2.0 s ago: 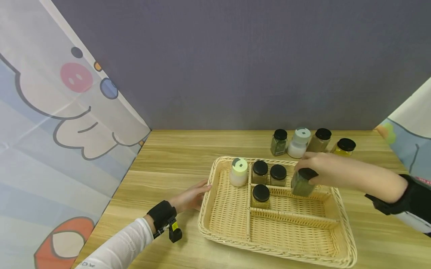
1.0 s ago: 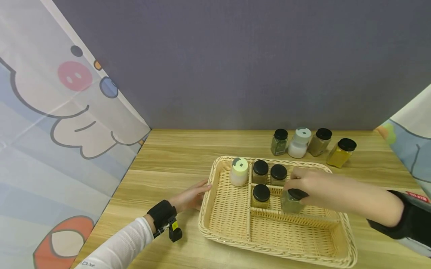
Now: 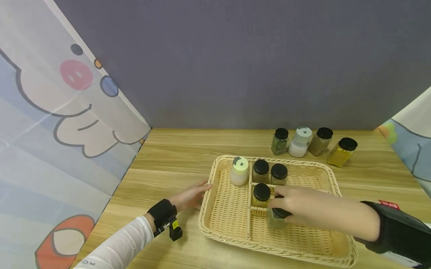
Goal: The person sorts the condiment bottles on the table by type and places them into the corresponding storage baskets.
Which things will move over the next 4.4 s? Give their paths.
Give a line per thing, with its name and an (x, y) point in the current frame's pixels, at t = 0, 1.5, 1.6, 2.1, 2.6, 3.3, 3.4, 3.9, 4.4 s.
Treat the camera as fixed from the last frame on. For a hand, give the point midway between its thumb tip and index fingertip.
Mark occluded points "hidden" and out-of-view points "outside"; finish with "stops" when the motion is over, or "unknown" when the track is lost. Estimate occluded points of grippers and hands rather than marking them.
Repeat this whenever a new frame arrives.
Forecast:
black-lidded jar of olive-green spice: (278, 217) (263, 226) (263, 226) (262, 227) (262, 227) (262, 226) (262, 226) (263, 223) (263, 223)
right hand: (278, 221) (263, 233) (264, 233) (262, 233) (261, 233) (258, 232) (257, 231) (259, 223) (268, 206)

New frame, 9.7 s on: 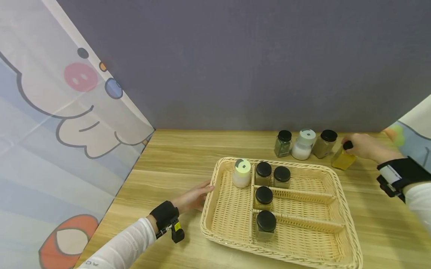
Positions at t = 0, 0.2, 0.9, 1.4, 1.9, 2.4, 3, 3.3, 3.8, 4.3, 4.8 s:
black-lidded jar of yellow powder: (345, 155) (345, 155) (351, 153) (351, 152) (347, 153) (344, 155) (334, 163) (329, 169) (321, 178) (313, 185) (303, 192)
right hand: (351, 149) (350, 150) (359, 146) (358, 146) (351, 146) (347, 149) (335, 160) (331, 167) (325, 176) (317, 184) (307, 193)

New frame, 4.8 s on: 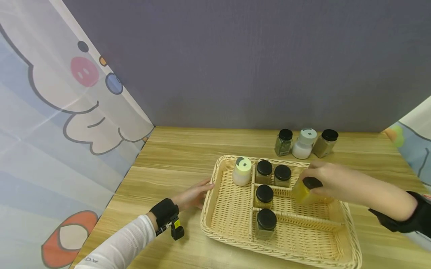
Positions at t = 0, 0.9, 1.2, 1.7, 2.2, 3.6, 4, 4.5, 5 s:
black-lidded jar of yellow powder: (306, 191) (293, 198) (290, 198) (286, 199) stops
right hand: (309, 191) (295, 200) (291, 199) (286, 200) (284, 199) (280, 203) (281, 202) (280, 202) (279, 197)

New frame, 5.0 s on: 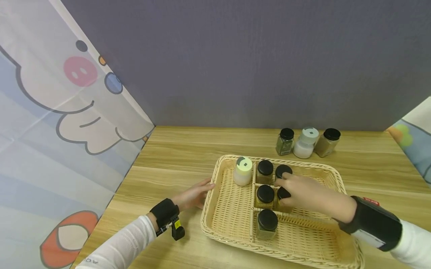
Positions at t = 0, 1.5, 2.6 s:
right hand: (280, 198) (296, 150) (310, 130)

